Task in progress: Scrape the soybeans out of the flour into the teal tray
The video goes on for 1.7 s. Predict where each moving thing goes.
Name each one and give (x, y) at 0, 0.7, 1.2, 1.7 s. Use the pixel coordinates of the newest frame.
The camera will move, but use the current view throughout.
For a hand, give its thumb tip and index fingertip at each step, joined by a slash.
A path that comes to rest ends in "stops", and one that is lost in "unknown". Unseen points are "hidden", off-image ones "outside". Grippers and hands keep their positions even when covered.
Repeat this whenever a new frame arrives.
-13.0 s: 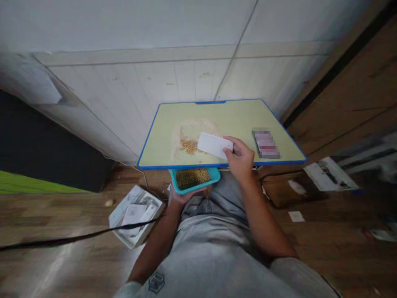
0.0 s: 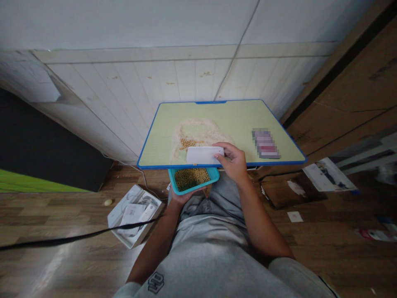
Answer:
white flat scraper: (205, 156) (210, 145) (207, 148) (199, 153)
right hand: (213, 155)/(210, 148) (218, 147)/(215, 140) (215, 151)/(212, 143) (206, 154)/(202, 148)

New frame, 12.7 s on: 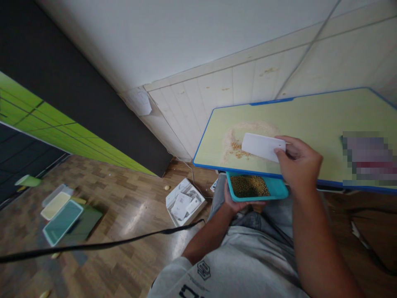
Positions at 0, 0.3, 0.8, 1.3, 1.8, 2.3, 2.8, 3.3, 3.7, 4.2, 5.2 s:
white flat scraper: (264, 147) (260, 149) (255, 152) (250, 158) (250, 154) (237, 157) (238, 157) (239, 160) (257, 150) (251, 155) (256, 149)
teal tray of beans: (255, 186) (253, 186) (253, 185) (247, 183) (241, 182) (237, 181) (237, 181) (238, 181) (242, 182) stops
left hand: (231, 175)/(252, 174) (230, 175)/(248, 172) (230, 174)/(250, 172) (226, 173)/(245, 171) (221, 175)/(240, 170) (221, 173)/(235, 168) (218, 175)/(235, 169) (220, 174)/(234, 169) (221, 174)/(235, 170) stops
right hand: (273, 150)/(272, 139) (267, 149)/(268, 141) (264, 151)/(264, 143) (259, 155)/(259, 147) (259, 154)/(259, 145) (246, 156)/(244, 149) (248, 157)/(243, 149) (248, 158)/(244, 150) (266, 151)/(266, 142) (260, 155)/(258, 146) (266, 152)/(266, 143)

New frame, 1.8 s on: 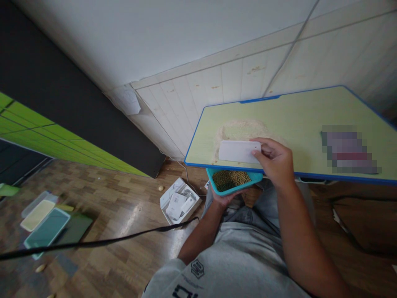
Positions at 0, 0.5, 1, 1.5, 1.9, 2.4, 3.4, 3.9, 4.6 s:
white flat scraper: (239, 151) (228, 155) (228, 155) (229, 158) (246, 148) (241, 153) (245, 146) (241, 149) (238, 151)
right hand: (248, 152)/(247, 143) (236, 154)/(233, 147) (238, 155)/(233, 147) (238, 156)/(234, 148) (255, 148)/(254, 139) (249, 152)/(247, 143) (254, 149)/(254, 140) (250, 150)/(248, 143) (247, 151)/(245, 145)

